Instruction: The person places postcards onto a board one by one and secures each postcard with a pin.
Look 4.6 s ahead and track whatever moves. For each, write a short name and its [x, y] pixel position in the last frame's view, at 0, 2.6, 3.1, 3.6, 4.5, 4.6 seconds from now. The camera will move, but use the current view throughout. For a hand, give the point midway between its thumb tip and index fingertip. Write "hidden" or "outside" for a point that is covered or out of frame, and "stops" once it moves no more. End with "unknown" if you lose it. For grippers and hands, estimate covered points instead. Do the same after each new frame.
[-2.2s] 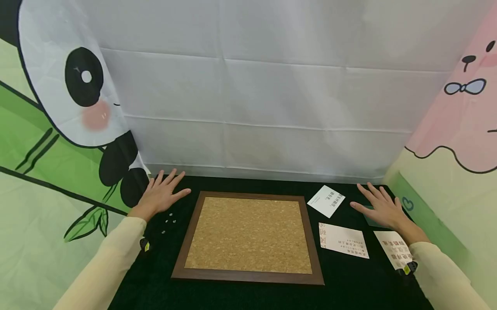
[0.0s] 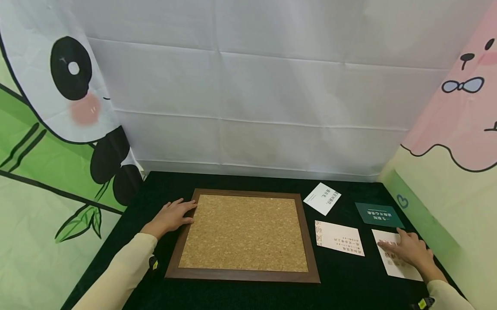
white postcard with large red and grey characters: [398, 255] hidden [405, 254] [384, 239] [347, 213] [340, 210]

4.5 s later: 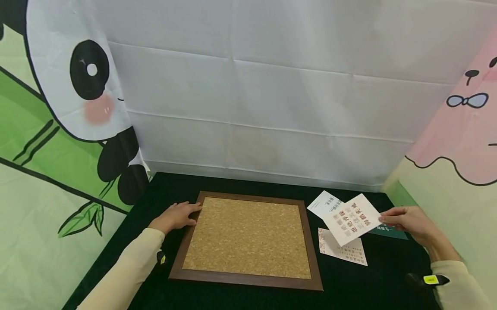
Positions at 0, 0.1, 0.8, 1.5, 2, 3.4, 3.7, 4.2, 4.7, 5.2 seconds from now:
white postcard with large red and grey characters: [352, 220] [345, 217] [284, 205] [242, 208] [226, 211] stops
left hand: [194, 214] [193, 214] [193, 214] [192, 215] [192, 214] [192, 214] [191, 214] [165, 218] [155, 228] [159, 227]
right hand: [371, 217] [364, 216] [299, 210] [253, 214] [240, 219] [229, 211] [232, 211] unknown

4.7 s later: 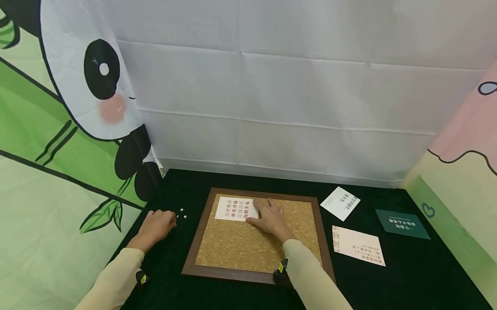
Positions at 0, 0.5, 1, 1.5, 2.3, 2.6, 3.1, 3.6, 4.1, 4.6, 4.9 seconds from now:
small white push pin: hidden hidden hidden hidden hidden hidden [198, 203] [215, 199] [221, 198] stops
left hand: [170, 224] [174, 223] [172, 222] [174, 224] [177, 216] [182, 211] [194, 203] [207, 198] [212, 198] stops

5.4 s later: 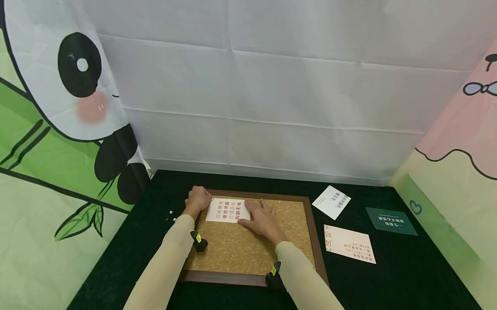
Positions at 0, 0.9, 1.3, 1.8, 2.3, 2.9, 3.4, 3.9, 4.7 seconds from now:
pale pink postcard with a patterned edge: [349, 244] [349, 244] [349, 244] [349, 244] [349, 244] [349, 244] [349, 244] [350, 246] [354, 255]

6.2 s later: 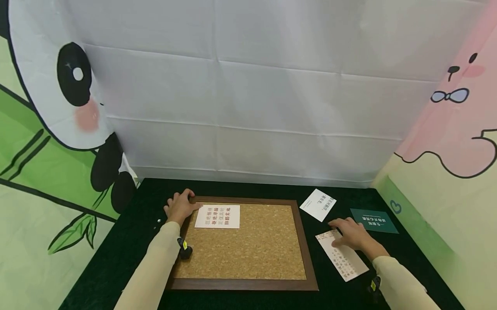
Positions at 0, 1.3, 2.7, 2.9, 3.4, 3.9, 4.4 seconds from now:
right hand: [323, 233] [330, 240] [337, 242] [337, 243] [341, 246] [346, 248] [356, 240]

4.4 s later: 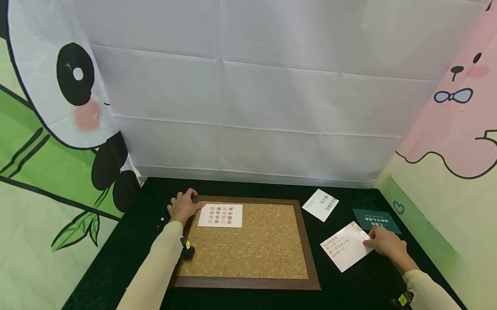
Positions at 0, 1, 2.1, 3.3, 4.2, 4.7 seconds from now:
pale pink postcard with a patterned edge: [347, 246] [357, 236] [348, 216] [286, 205] [274, 213] [271, 213]
left hand: [194, 199] [194, 199] [194, 198] [175, 201] [163, 211] [161, 214]
right hand: [359, 240] [369, 225] [362, 216] [300, 210] [287, 219] [284, 218]

